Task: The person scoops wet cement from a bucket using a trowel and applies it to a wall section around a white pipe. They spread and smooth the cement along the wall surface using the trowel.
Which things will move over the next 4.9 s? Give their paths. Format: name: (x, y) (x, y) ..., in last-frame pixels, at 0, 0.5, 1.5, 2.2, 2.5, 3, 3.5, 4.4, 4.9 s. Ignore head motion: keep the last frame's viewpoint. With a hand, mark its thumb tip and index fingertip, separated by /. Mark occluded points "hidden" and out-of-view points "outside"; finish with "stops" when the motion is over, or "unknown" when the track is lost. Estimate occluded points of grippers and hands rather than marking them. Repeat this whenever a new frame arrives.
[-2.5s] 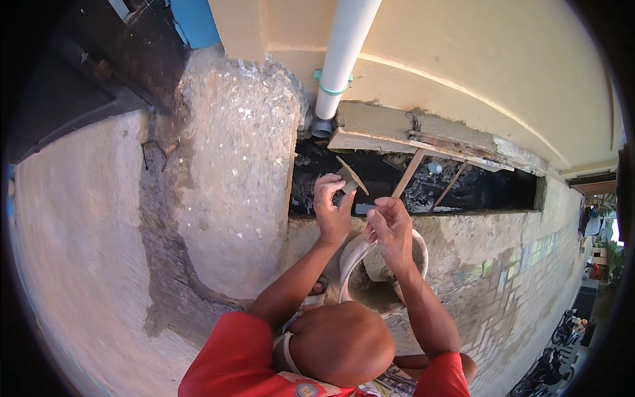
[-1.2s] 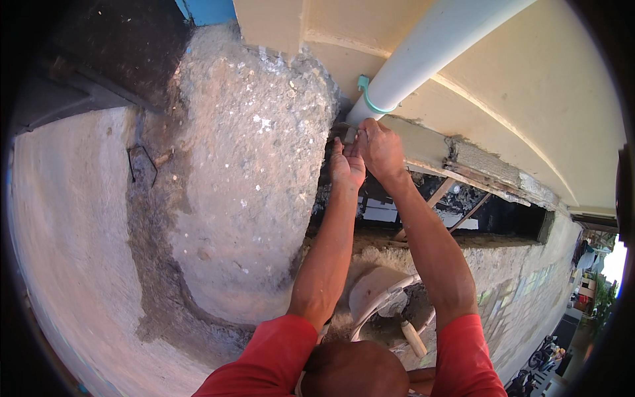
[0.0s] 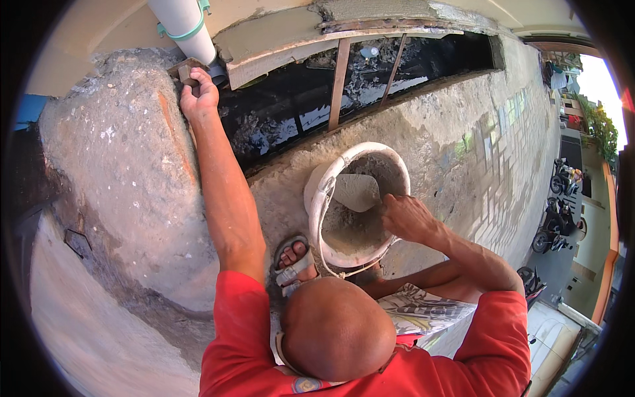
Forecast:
small wooden plastering float: (188, 71) (183, 72) (184, 73) (197, 72) (202, 69) (204, 75) (204, 73) (200, 66) (200, 74)
metal trowel with wooden handle: (373, 199) (371, 202) (366, 222) (399, 222) (344, 159) (179, 78) (199, 64) (204, 77) (190, 66)
left hand: (182, 85)/(190, 71) (179, 84)/(186, 69) (180, 87)/(186, 71) (191, 86)/(198, 72) (193, 83)/(199, 74) (195, 86)/(199, 75) (198, 85)/(201, 75) (191, 82)/(196, 73) (196, 81)/(199, 68)
right hand: (387, 217)/(391, 206) (382, 222)/(387, 216) (375, 237)/(376, 228) (421, 240)/(419, 238) (387, 197)/(382, 173) (199, 58)/(205, 73) (217, 42)/(217, 65) (212, 67)/(237, 66) (193, 56)/(221, 53)

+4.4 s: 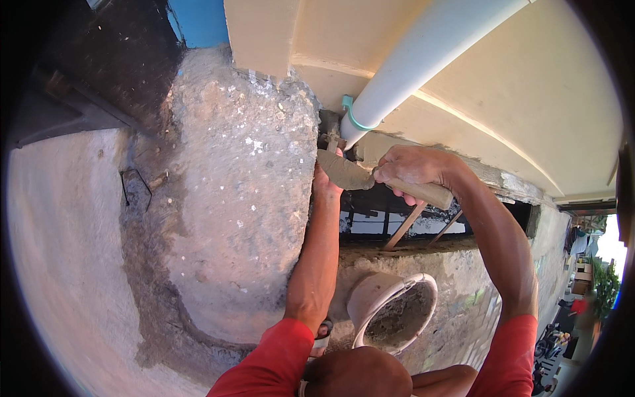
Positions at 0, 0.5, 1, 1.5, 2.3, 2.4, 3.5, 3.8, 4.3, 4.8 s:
small wooden plastering float: (331, 142) (329, 149) (326, 151) (332, 149) (332, 152) (333, 150) (314, 134) stops
metal trowel with wooden handle: (369, 178) (373, 167) (373, 160) (366, 155) (382, 162) (382, 161) (446, 315) (419, 314) (405, 320) (397, 332)
left hand: (317, 149)/(325, 145) (323, 152)/(331, 144) (317, 156)/(324, 148) (321, 155)/(328, 149) (320, 157)/(328, 150) (321, 157)/(328, 149) (308, 142)/(316, 134) stops
right hand: (380, 176)/(389, 184) (379, 162)/(389, 170) (384, 149)/(394, 163) (388, 138)/(383, 160) (406, 151)/(406, 159) (406, 149)/(405, 157) (453, 341)/(457, 333) (426, 332)/(427, 328) (414, 340)/(414, 341) (411, 349)/(408, 344)

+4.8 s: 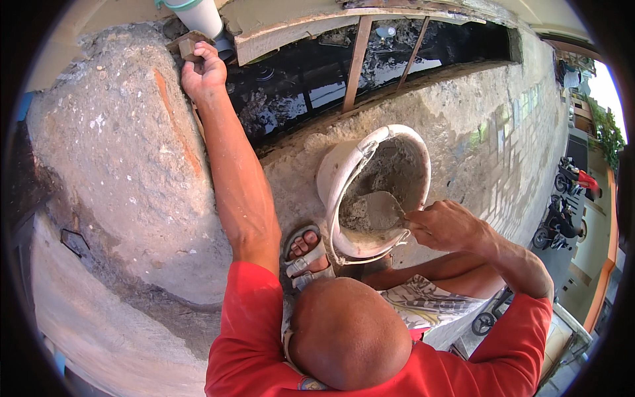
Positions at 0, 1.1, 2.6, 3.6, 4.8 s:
small wooden plastering float: (189, 46) (213, 48) (216, 45) (228, 32) (221, 39)
metal trowel with wooden handle: (394, 210) (205, 24) (186, 25) (134, 36) (132, 41)
left hand: (187, 57)/(194, 42) (202, 60)/(208, 48) (206, 56)/(212, 45) stops
right hand: (419, 229)/(414, 222) outside/(237, 10) outside outside (169, 2)/outside

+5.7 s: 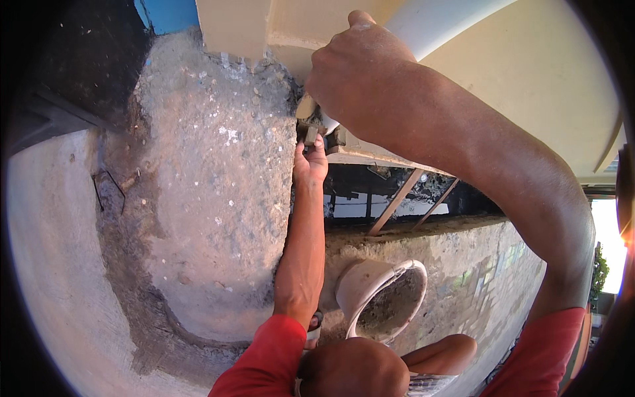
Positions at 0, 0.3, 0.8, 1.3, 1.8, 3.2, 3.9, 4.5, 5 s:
small wooden plastering float: (311, 132) (313, 132) (313, 133) (315, 131) (319, 129) (319, 125) (321, 118) (331, 124) (324, 153)
metal trowel with wooden handle: (308, 103) (313, 100) (310, 105) (308, 98) (312, 92) (335, 77) (364, 79) (410, 104) (452, 219)
left hand: (299, 139)/(304, 132) (300, 139)/(305, 132) (301, 140)/(306, 133) (300, 138)/(308, 131) (301, 137)/(311, 131) (303, 136)/(309, 129) (304, 129)/(311, 122) (318, 131)/(317, 119) (312, 158)/(314, 150)
right hand: (358, 108)/(358, 109) (364, 110)/(364, 112) (360, 117)/(360, 116) (362, 111)/(364, 110) (369, 104)/(371, 105) (414, 93)/(384, 86) (453, 101)/(415, 93) (493, 158)/(461, 134) (494, 259)/(484, 245)

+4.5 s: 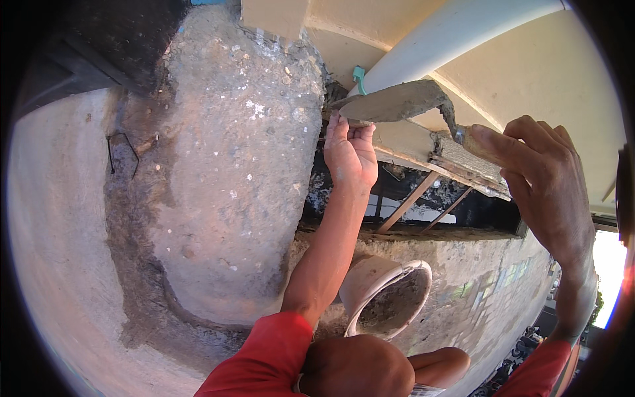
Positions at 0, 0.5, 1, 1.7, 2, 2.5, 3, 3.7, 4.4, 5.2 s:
small wooden plastering float: (352, 115) (340, 144) (333, 111) (360, 119) (368, 178) (336, 152) (329, 118) (359, 155) (334, 204) (363, 136)
metal trowel with wooden handle: (436, 99) (465, 218) (471, 232) (469, 232) (466, 254) (456, 290) (455, 291) (451, 291) (439, 313) (439, 315)
left hand: (339, 120)/(338, 109) (328, 148)/(330, 141) (317, 119)/(325, 113) (343, 123)/(340, 108) (352, 175)/(357, 161) (324, 150)/(331, 145) (318, 120)/(322, 116) (344, 152)/(349, 141) (325, 199)/(338, 194) (360, 145)/(358, 116)
right hand: (510, 160)/(482, 132) (501, 262)/(493, 247) (498, 282)/(490, 259) (495, 281)/(487, 259) (489, 300)/(481, 279) (475, 337)/(473, 314) (472, 337)/(473, 314) (469, 339)/(469, 315) (455, 350)/(452, 333) (452, 356)/(452, 338)

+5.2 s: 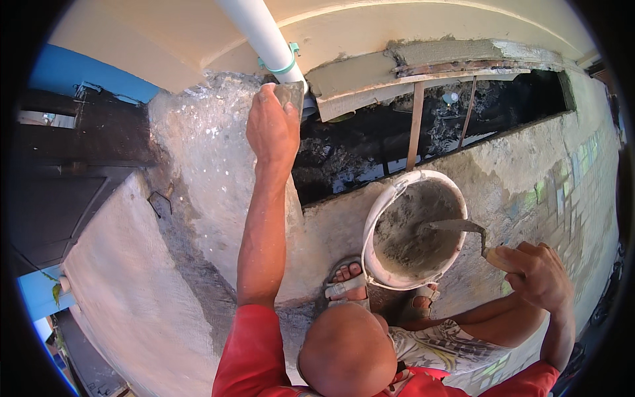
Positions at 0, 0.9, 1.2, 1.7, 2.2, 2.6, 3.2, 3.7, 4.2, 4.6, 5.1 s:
small wooden plastering float: (289, 98) (200, 177) stops
metal trowel with wooden handle: (476, 228) (465, 243) (461, 252) (457, 248) (461, 237) (465, 208) (428, 217) (435, 221) (454, 222) (435, 243) (450, 235)
white cement bucket: (415, 229) (415, 229) (415, 229) (415, 229) (415, 229) (415, 229) (415, 225) (426, 243) (424, 238) stops
left hand: (287, 106)/(270, 89) (250, 140)/(232, 117) (270, 112)/(265, 96) (263, 99)/(259, 93) (269, 100)/(263, 89) (337, 183)/(333, 153) (386, 211)/(385, 191) (404, 240)/(418, 208) (401, 230)/(412, 200) (398, 234)/(409, 202) (392, 233)/(397, 205)
right hand: (513, 279)/(504, 254) (500, 283)/(487, 266) (495, 294)/(483, 277) (489, 291)/(480, 272) (495, 282)/(483, 262) (495, 260)/(484, 234) (453, 254)/(442, 235) (454, 261)/(450, 237) (472, 268)/(463, 244) (454, 287)/(449, 262) (456, 283)/(462, 261)

